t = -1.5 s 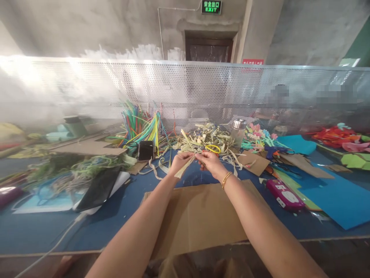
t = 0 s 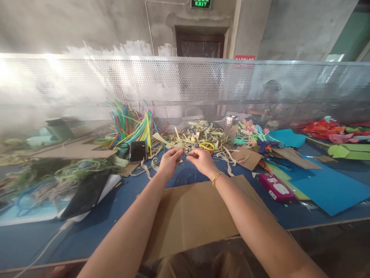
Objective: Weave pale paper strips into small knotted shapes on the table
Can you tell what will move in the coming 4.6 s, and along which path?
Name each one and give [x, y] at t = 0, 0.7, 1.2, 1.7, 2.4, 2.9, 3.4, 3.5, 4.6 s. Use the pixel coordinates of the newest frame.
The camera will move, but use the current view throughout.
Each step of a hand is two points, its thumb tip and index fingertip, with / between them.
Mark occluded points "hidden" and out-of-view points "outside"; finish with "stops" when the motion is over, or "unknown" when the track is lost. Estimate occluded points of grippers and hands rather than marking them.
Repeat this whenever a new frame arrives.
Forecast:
left hand: [184, 152]/[182, 153] [186, 153]/[183, 152] [189, 155]/[188, 155] [191, 156]/[188, 153] [190, 154]/[188, 155] [185, 151]/[183, 151] [188, 152]/[186, 152] [189, 153]/[187, 153] [188, 152]/[189, 148]
right hand: [187, 158]/[187, 157] [190, 155]/[187, 154] [190, 153]/[188, 154] [192, 153]/[191, 154] [191, 154]/[192, 156] [189, 153]/[185, 154] [189, 151]/[190, 153] stops

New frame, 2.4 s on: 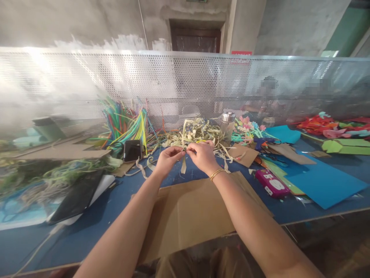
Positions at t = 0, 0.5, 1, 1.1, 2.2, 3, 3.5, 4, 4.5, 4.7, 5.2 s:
left hand: [185, 153]/[184, 153] [180, 149]/[179, 150] [183, 150]/[182, 151] [185, 151]/[183, 151] [184, 150]/[185, 146] [183, 150]/[182, 149] [178, 149]/[177, 152] [181, 151]/[179, 153] [182, 152]/[180, 153] [184, 152]/[182, 152] [183, 153]/[183, 152]
right hand: [187, 152]/[188, 154] [184, 151]/[181, 152] [185, 149]/[186, 152] [186, 149]/[186, 152] [187, 147]/[189, 151] [184, 148]/[184, 151] [191, 144]/[190, 146] [183, 152]/[182, 155] [184, 151]/[184, 154] [185, 150]/[186, 152] [184, 153]/[187, 156]

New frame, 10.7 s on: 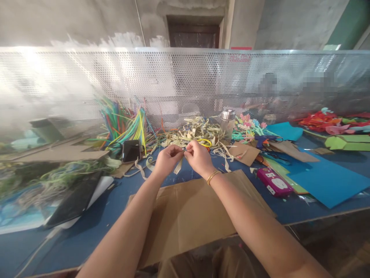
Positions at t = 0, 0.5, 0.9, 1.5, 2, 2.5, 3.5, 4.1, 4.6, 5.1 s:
pale woven paper strips: [184, 152] [182, 150] [182, 150] [182, 149] [185, 151] [190, 158] [189, 158] [190, 156] [184, 154] [184, 150]
left hand: [184, 154]/[182, 153] [182, 151]/[179, 151] [182, 151]/[179, 150] [183, 151]/[180, 150] [184, 154]/[183, 152] [189, 159]/[189, 158] [190, 158]/[188, 158] [191, 160]/[192, 156] [187, 155]/[182, 152] [185, 152]/[183, 149]
right hand: [187, 153]/[187, 150] [185, 152]/[183, 151] [185, 151]/[183, 151] [186, 151]/[184, 149] [189, 146]/[190, 149] [192, 146]/[195, 150] [190, 145]/[193, 151] [193, 140]/[195, 145] [189, 156]/[188, 156] [191, 146]/[191, 139]

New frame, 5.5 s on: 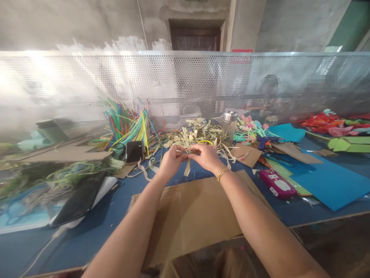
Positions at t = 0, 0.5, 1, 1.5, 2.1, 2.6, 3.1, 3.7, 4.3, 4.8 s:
right hand: [188, 157]/[189, 153] [188, 156]/[189, 156] [193, 153]/[193, 152] [194, 159]/[190, 150] [194, 152]/[192, 149] [186, 156]/[189, 159] [186, 159]/[188, 161] [188, 161]/[190, 163] [190, 147]/[190, 150] [191, 146]/[194, 151]

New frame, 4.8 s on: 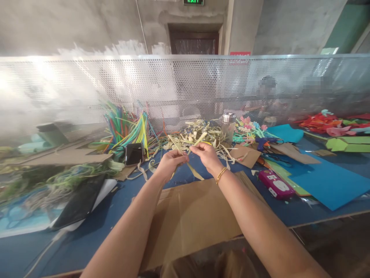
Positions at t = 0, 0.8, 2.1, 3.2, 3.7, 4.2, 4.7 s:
left hand: [189, 157]/[187, 156] [190, 156]/[191, 154] [188, 153]/[187, 151] stops

